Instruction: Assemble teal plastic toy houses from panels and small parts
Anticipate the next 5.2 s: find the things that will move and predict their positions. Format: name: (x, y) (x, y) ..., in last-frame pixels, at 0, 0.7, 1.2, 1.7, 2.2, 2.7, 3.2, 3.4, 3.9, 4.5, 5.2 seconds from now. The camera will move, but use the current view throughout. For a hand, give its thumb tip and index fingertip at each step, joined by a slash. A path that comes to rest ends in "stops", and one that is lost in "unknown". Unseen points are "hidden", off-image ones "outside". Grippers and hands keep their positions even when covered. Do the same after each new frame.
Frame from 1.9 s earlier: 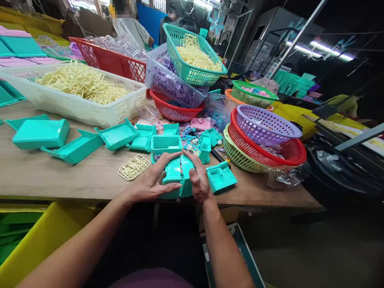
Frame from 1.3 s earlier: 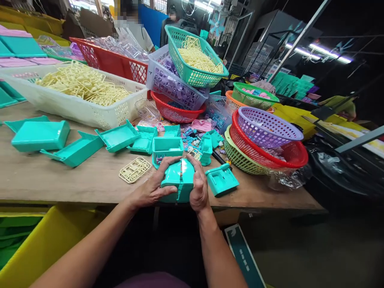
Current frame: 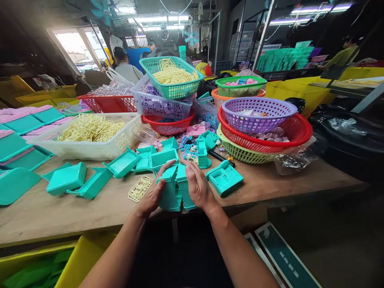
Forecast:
teal toy house body: (176, 188) (174, 188) (174, 188) (175, 188) (182, 191) (184, 191) (187, 183) (185, 184) (181, 182) (180, 181) (176, 184)
left hand: (163, 179)/(173, 164) (164, 178)/(174, 164) (165, 178)/(174, 165) (164, 179)/(175, 166) (179, 204)/(176, 170) (180, 201)/(179, 168) (197, 211)/(174, 174) (190, 203)/(180, 169) (190, 195)/(182, 174) (190, 192)/(183, 175) (175, 212)/(158, 168)
right hand: (188, 166)/(177, 161) (187, 166)/(177, 159) (188, 165)/(177, 159) (190, 167)/(179, 159) (193, 180)/(187, 161) (197, 179)/(190, 164) (186, 185)/(199, 168) (169, 202)/(183, 165) (163, 193)/(173, 175) (166, 186)/(176, 177) (182, 201)/(184, 165)

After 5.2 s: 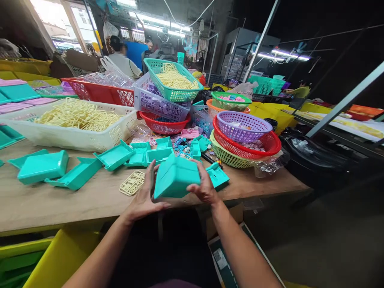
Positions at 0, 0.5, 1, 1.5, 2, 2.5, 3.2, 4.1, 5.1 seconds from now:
teal toy house body: (176, 177) (167, 184) (163, 180) (170, 185) (173, 181) (165, 191) (176, 190) (176, 175) (171, 184)
teal molded wall panel: (218, 176) (218, 176) (218, 176) (218, 176) (218, 176) (209, 175) (202, 176) stops
black-handled hammer: (209, 159) (209, 159) (209, 159) (209, 159) (209, 159) (209, 159) (205, 156) (225, 159) (208, 188)
left hand: (172, 203)/(158, 162) (171, 200)/(168, 174) (171, 193)/(166, 173) (172, 207)/(166, 167) (175, 192)/(170, 168) (173, 177)/(177, 173) (179, 175)/(178, 175) (178, 176)/(170, 179) (166, 170)/(161, 178)
right hand: (184, 189)/(183, 162) (157, 208)/(167, 157) (151, 197)/(158, 161) (170, 196)/(171, 168) (182, 165)/(168, 166) (198, 179)/(205, 169) (212, 161)/(210, 159) (233, 179)/(225, 178) (221, 212)/(215, 194)

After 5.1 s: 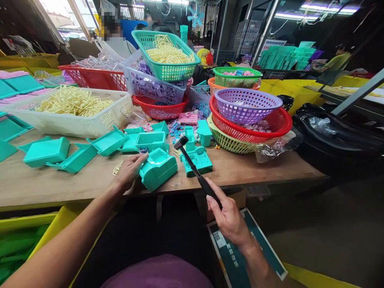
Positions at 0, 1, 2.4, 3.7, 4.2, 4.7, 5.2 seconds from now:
teal toy house body: (158, 169) (159, 168) (164, 169) (152, 174) (159, 170) stops
black-handled hammer: (198, 173) (194, 173) (224, 166) (224, 161) (201, 164) (189, 158) (185, 162)
left hand: (151, 154)/(149, 162) (152, 154)/(151, 163) (168, 179)/(151, 152) (156, 164)/(144, 170) (158, 158)/(156, 160) (157, 158)/(157, 164) (152, 151)/(156, 165)
right hand: (209, 197)/(205, 179) (218, 198)/(207, 175) (228, 171)/(232, 164) (224, 172)/(230, 163) (213, 186)/(207, 168) (202, 178)/(195, 163) (194, 179)/(189, 164)

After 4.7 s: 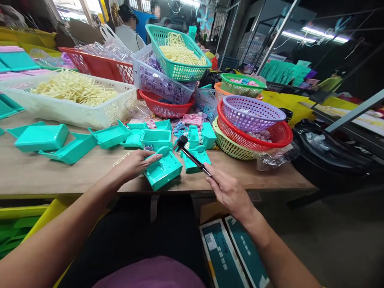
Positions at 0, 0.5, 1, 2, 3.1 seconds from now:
teal toy house body: (163, 168) (163, 169) (163, 168) (167, 186) (148, 170)
black-handled hammer: (196, 160) (192, 163) (216, 172) (234, 179) (234, 179)
left hand: (164, 156)/(161, 162) (161, 149)/(161, 164) (162, 154)/(163, 164) (169, 222)/(161, 155) (138, 166)/(142, 156)
right hand: (208, 180)/(201, 165) (201, 181)/(196, 166) (222, 188)/(217, 173) (170, 197)/(180, 161) (168, 159)/(159, 153)

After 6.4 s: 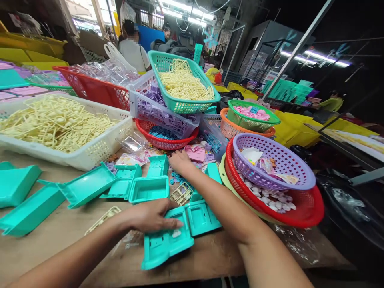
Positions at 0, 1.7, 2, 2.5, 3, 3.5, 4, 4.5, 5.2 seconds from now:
teal toy house body: (167, 238) (119, 269) (126, 267) (126, 270) (131, 265) (131, 264) (131, 262) (132, 265) (132, 268)
small clear plastic window piece: hidden (172, 262) (170, 260) (168, 257) (164, 254) (175, 234) (161, 251) (158, 246) (155, 238)
left hand: (183, 227)/(178, 227) (134, 260)/(136, 241) (141, 260)/(142, 239) (138, 265)/(138, 249) (144, 258)/(141, 247) (145, 255)/(142, 242) (145, 252)/(142, 241) (143, 255)/(142, 244) (146, 247)/(141, 242)
right hand: (171, 160)/(171, 161) (177, 261)/(181, 258) (186, 248)/(182, 246) (163, 229)/(162, 229) (168, 254)/(166, 248) (176, 236)/(177, 239) (158, 254)/(156, 257) (156, 254)/(154, 268) (152, 241)/(153, 247)

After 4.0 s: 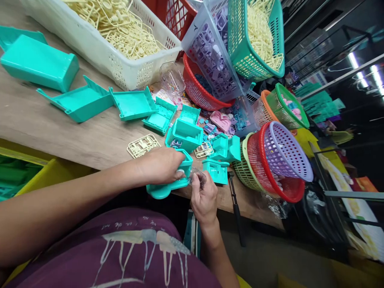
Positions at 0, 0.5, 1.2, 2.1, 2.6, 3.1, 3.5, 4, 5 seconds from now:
teal toy house body: (172, 174) (174, 177) (173, 178) (176, 178) (170, 187) (167, 177) (174, 167) (187, 166) (178, 165)
small clear plastic window piece: (197, 176) (197, 172) (195, 166) (194, 173) hidden hidden hidden hidden hidden
left hand: (183, 172)/(177, 166) (182, 174)/(177, 168) (184, 170)/(177, 167) (184, 187)/(183, 173) (175, 192)/(178, 183) (163, 200)/(173, 180) (170, 186)/(176, 180) (189, 173)/(188, 167) (211, 135)/(207, 134)
right hand: (197, 177)/(191, 179) (196, 176)/(191, 183) (195, 167)/(190, 172) (188, 179)/(193, 163) (175, 191)/(186, 157) (168, 198)/(185, 158) (177, 186)/(185, 157) (215, 137)/(209, 132) (209, 137)/(204, 138)

